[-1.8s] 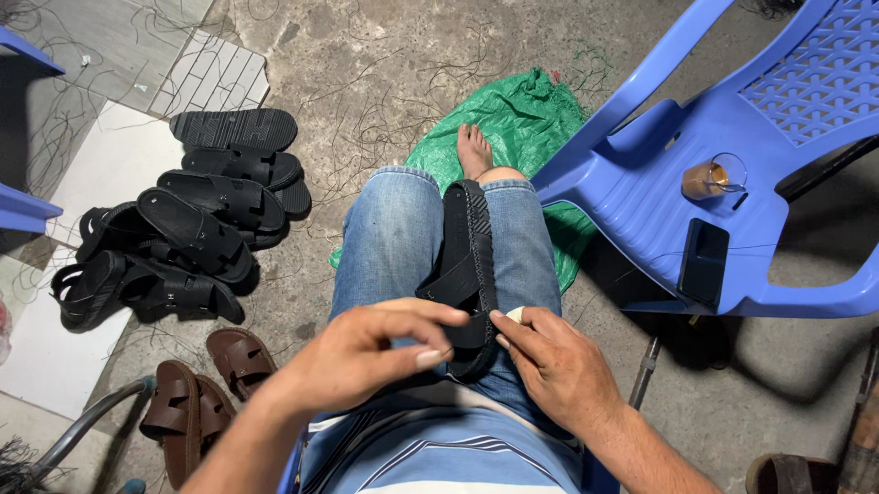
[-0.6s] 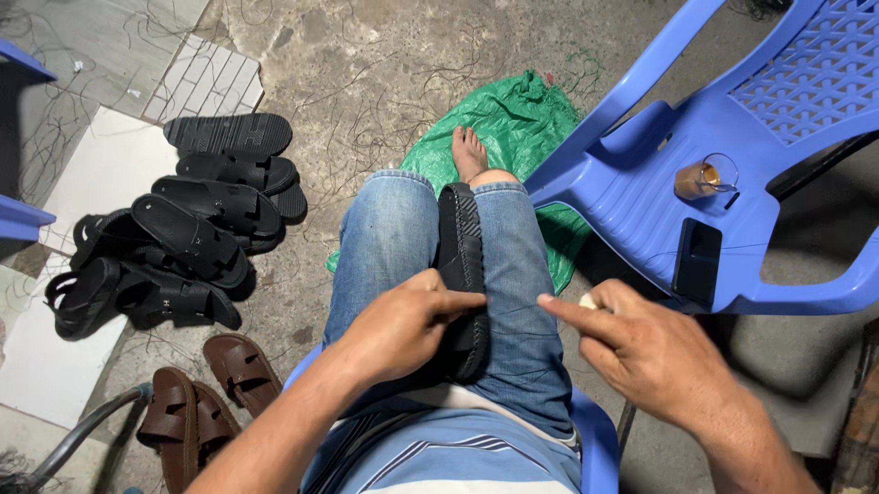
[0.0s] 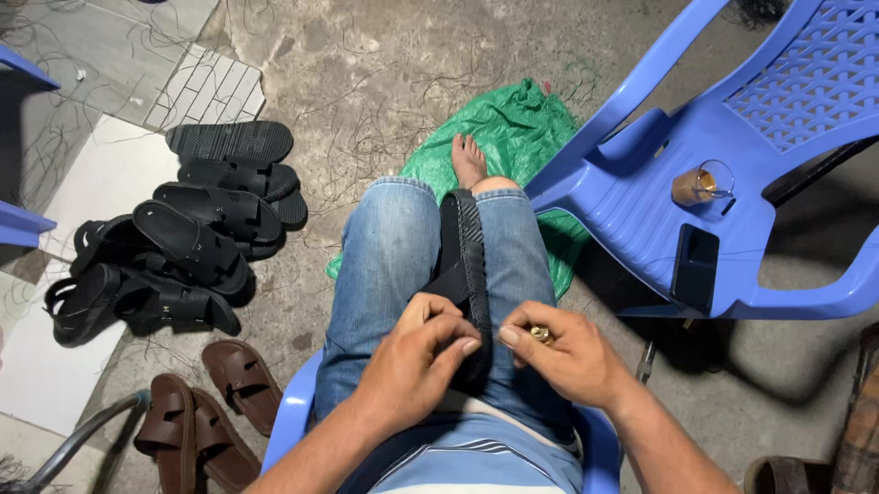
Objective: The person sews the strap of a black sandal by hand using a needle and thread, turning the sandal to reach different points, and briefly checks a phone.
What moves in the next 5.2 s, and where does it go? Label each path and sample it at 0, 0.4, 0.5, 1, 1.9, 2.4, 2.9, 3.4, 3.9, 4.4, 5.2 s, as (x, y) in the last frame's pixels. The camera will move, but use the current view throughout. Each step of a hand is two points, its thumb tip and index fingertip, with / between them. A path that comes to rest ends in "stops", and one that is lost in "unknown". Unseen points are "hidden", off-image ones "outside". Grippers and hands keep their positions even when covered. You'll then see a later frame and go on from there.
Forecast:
sewing awl with brass-tipped handle: (538, 333) (538, 350) (604, 294) (580, 302) (545, 331) (545, 330) (572, 331) (551, 331) (528, 332) (584, 329) (687, 319)
left hand: (471, 342)/(475, 338) (465, 369)/(474, 364) (459, 371)/(472, 367) (441, 359)/(439, 333) (436, 337)/(459, 318) (446, 324)/(461, 307) (447, 347)/(466, 307) outside/(18, 295) (451, 348)/(454, 323) (464, 354)/(458, 329) (483, 352)/(456, 334)
right hand: (500, 338)/(498, 341) (507, 351)/(509, 359) (642, 286)/(637, 306) (571, 334)/(568, 302) (504, 333)/(499, 326) (500, 327)/(495, 322) (530, 338)/(526, 341) (629, 285)/(606, 261) (502, 340)/(494, 318) (602, 316)/(603, 330) (713, 348)/(700, 320)

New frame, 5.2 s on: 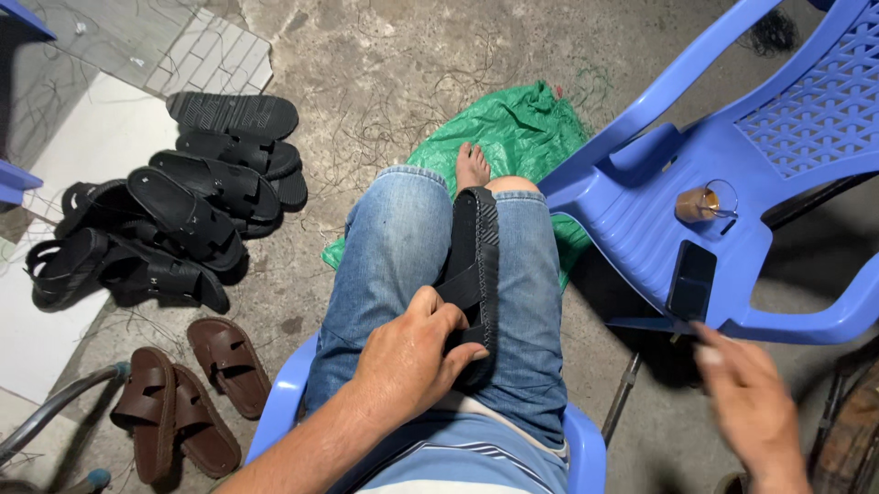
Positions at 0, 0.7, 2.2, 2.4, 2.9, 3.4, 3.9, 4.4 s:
black sandal: (471, 281) (470, 280) (469, 274) (468, 276) (470, 270) (470, 279) (469, 280) (495, 279)
sewing awl with brass-tipped handle: (683, 333) (522, 316) (512, 321) (510, 326) (563, 319) (524, 309) (531, 320) (539, 331)
left hand: (484, 352)/(458, 332) (484, 350)/(461, 330) (455, 329)/(457, 307) (460, 337)/(481, 317) (498, 346)/(502, 323) (479, 356)/(480, 347) (456, 361)/(466, 350) (431, 359)/(450, 383)
right hand: (706, 363)/(695, 335) (532, 347)/(492, 324) (498, 351)/(489, 319) (499, 354)/(489, 321) (567, 354)/(528, 312) (502, 339)/(502, 332) (468, 137)/(479, 141) (506, 325)/(504, 328)

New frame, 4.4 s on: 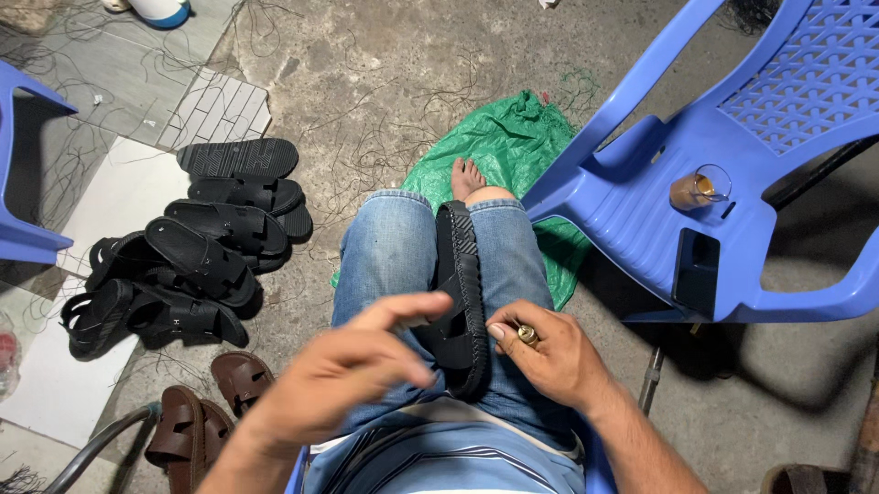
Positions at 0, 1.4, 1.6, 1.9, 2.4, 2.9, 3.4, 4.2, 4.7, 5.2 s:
sewing awl with brass-tipped handle: (526, 333) (706, 284) (718, 286) (683, 359) (599, 419) (550, 414) (541, 375) (531, 358) (544, 345) (539, 352)
black smartphone: (696, 272) (713, 258) (718, 258) (706, 271) (572, 359) (518, 351) (466, 330) (481, 330) (482, 329) (472, 331)
right hand: (494, 330)/(492, 333) (667, 280)/(725, 279) (678, 276)/(707, 285) (682, 311)/(671, 284) (579, 466)/(550, 335) (514, 448)/(524, 335) (501, 373)/(506, 319) (490, 364)/(499, 318) (514, 334)/(508, 340) (511, 345)/(507, 316)

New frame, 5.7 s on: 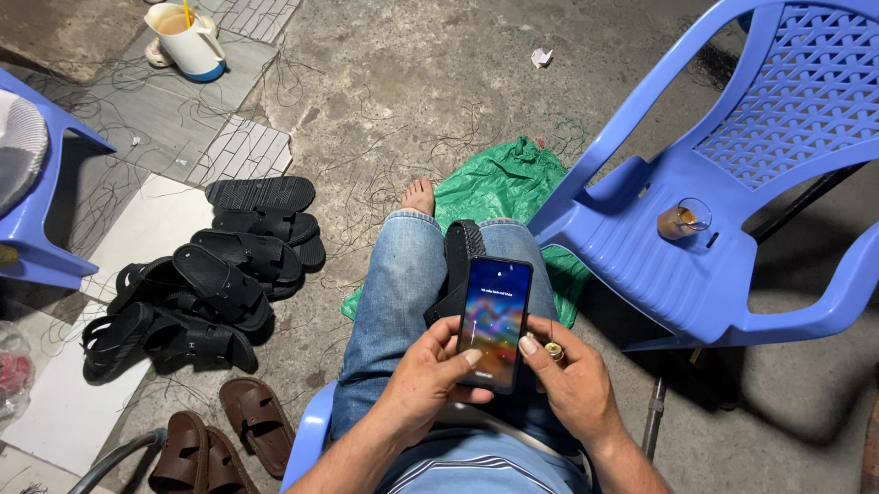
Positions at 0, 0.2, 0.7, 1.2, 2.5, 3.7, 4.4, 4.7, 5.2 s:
sewing awl with brass-tipped handle: (554, 353) (552, 355) (542, 370) (547, 366) (541, 353) (522, 377) (533, 370) (539, 336) (530, 373)
black smartphone: (493, 324) (493, 324) (480, 332) (482, 336) (492, 329) (461, 291) (466, 294) (487, 316) (459, 286)
left hand: (479, 352)/(482, 328) (486, 357)/(474, 333) (491, 362)/(479, 340) (481, 347)/(480, 349) (467, 333)/(492, 340) (431, 299)/(462, 297) (438, 305)/(471, 301) (458, 326)/(486, 319) (430, 298)/(461, 296)
right hand: (525, 345)/(520, 324) (524, 349)/(522, 332) (508, 358)/(504, 352) (512, 355)/(509, 342) (531, 351)/(511, 293) (515, 384)/(483, 343) (516, 369)/(496, 330) (526, 333)/(510, 268) (516, 367)/(488, 332)

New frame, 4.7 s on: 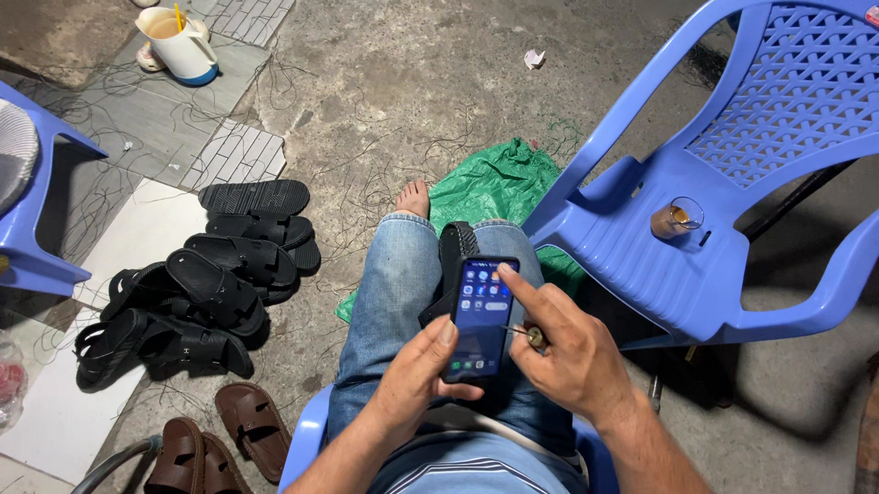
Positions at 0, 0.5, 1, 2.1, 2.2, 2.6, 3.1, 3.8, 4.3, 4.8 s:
sewing awl with brass-tipped handle: (534, 338) (526, 375) (512, 390) (511, 395) (509, 397) (519, 387) (522, 385) (539, 368) (537, 371) (529, 369)
black smartphone: (482, 318) (454, 289) (460, 295) (461, 301) (463, 303) (460, 304) (465, 311) (473, 320) (461, 306) (459, 306)
left hand: (453, 328)/(481, 322) (424, 301)/(456, 298) (429, 305)/(461, 303) (431, 310)/(463, 310) (431, 311)/(462, 313) (429, 313)/(461, 311) (435, 322)/(467, 315) (444, 328)/(475, 324) (433, 317)/(464, 311) (430, 315)/(461, 313)
right hand: (521, 335)/(505, 270) (512, 369)/(483, 334) (499, 382)/(466, 340) (494, 389)/(465, 350) (495, 390)/(460, 353) (506, 381)/(478, 344) (510, 376)/(481, 341) (521, 356)/(506, 310) (516, 358)/(503, 318) (498, 365)/(493, 343)

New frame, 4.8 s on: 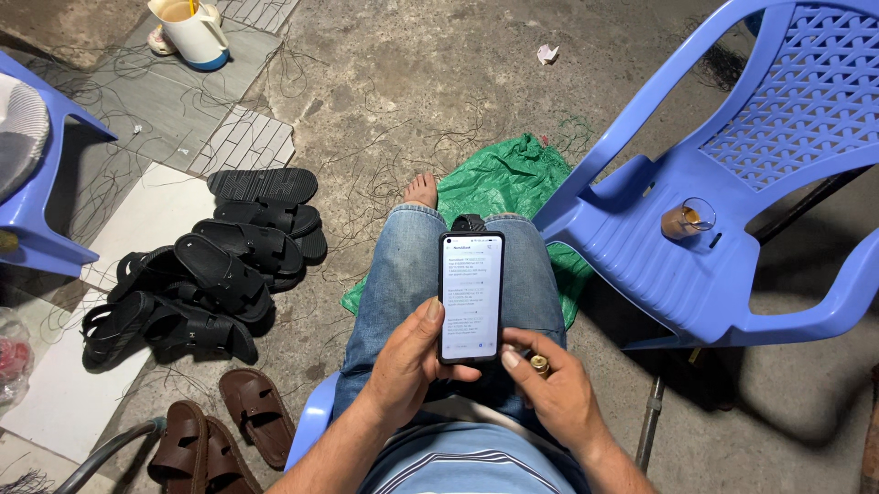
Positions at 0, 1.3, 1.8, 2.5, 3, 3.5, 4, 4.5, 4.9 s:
black sandal: (468, 224) (468, 224) (468, 224) (468, 224) (468, 224) (468, 224) (468, 224) (469, 288) (469, 286)
sewing awl with brass-tipped handle: (537, 364) (521, 370) (519, 370) (525, 365) (538, 350) (558, 344) (669, 400) (706, 363) (702, 363)
black smartphone: (470, 298) (470, 303) (470, 303) (473, 306) (479, 311) (505, 302) (642, 309) (714, 299) (711, 293)
left hand: (441, 306)/(471, 305) (443, 313)/(474, 307) (444, 312)/(475, 309) (447, 317)/(478, 311) (445, 314)/(477, 308) (463, 310)/(497, 304) (485, 303)/(500, 293) (461, 346)/(456, 318) (480, 350)/(465, 336)
right hand: (507, 359)/(501, 336) (490, 367)/(488, 348) (491, 370)/(491, 345) (493, 361)/(497, 340) (513, 346)/(518, 301) (534, 341)/(538, 298) (669, 356)/(675, 345) (721, 329)/(724, 338) (725, 328)/(725, 338)

